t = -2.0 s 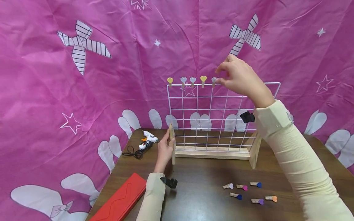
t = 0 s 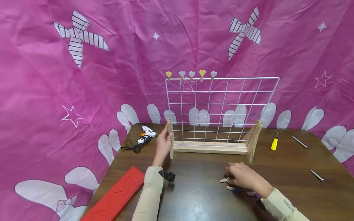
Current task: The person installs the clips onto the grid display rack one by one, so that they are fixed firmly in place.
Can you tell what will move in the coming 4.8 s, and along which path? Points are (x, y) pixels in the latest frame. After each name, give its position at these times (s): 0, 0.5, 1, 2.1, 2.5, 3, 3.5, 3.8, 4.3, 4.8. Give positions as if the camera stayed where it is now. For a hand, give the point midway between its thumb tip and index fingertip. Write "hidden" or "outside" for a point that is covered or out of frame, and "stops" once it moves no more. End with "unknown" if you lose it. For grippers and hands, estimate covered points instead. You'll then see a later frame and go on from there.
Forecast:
white heart clip: (225, 180) (224, 181) (224, 170) (227, 81) (224, 76) stops
right hand: (227, 180) (227, 180) (225, 169) (231, 79) (228, 73) (223, 75) (241, 93) (251, 121) (251, 159) (254, 181)

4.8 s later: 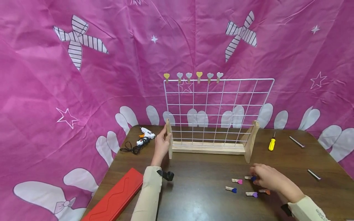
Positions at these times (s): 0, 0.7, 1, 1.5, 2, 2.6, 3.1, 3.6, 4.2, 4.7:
dark blue heart clip: (251, 178) (250, 179) (248, 176) (246, 153) (242, 108) (232, 75) stops
right hand: (252, 181) (254, 182) (251, 178) (249, 153) (246, 107) (236, 71) (229, 74) (237, 82) (240, 125) (238, 160)

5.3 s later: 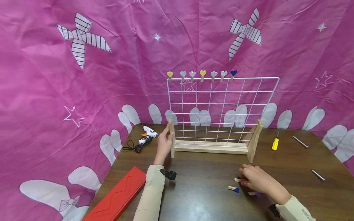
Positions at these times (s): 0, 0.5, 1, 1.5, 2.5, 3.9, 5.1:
pink heart clip: (239, 180) (240, 181) (241, 165) (247, 130) (245, 75) stops
right hand: (240, 182) (241, 182) (242, 167) (251, 132) (246, 72) (262, 126) (265, 190)

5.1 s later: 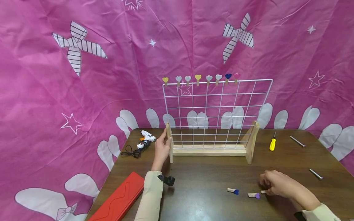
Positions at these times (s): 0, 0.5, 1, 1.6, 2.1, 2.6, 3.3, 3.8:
orange heart clip: (264, 192) (265, 192) (266, 187) (265, 148) (260, 108) (251, 76) (246, 77) (246, 77)
right hand: (263, 191) (265, 193) (268, 189) (269, 152) (261, 107) (254, 74) (247, 76) (257, 112)

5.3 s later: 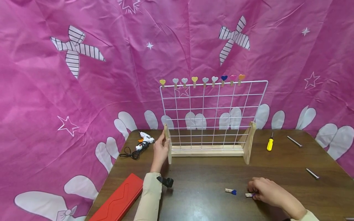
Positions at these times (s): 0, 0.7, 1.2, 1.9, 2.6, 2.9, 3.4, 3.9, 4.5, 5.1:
purple heart clip: (251, 195) (254, 170) (254, 131) (254, 82) (250, 78) stops
right hand: (252, 197) (255, 172) (254, 134) (259, 78) (254, 74) (254, 76) (252, 79) (254, 112) (246, 154) (230, 183)

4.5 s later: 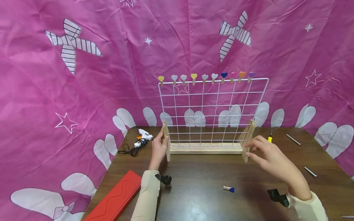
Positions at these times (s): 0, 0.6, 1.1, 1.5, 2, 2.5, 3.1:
dark blue heart clip: (229, 189) (229, 189) (228, 189) (228, 189) (228, 184) (244, 157) (262, 99)
right hand: (245, 153) (229, 182) (231, 191) (230, 191) (232, 185) (246, 159) (264, 97)

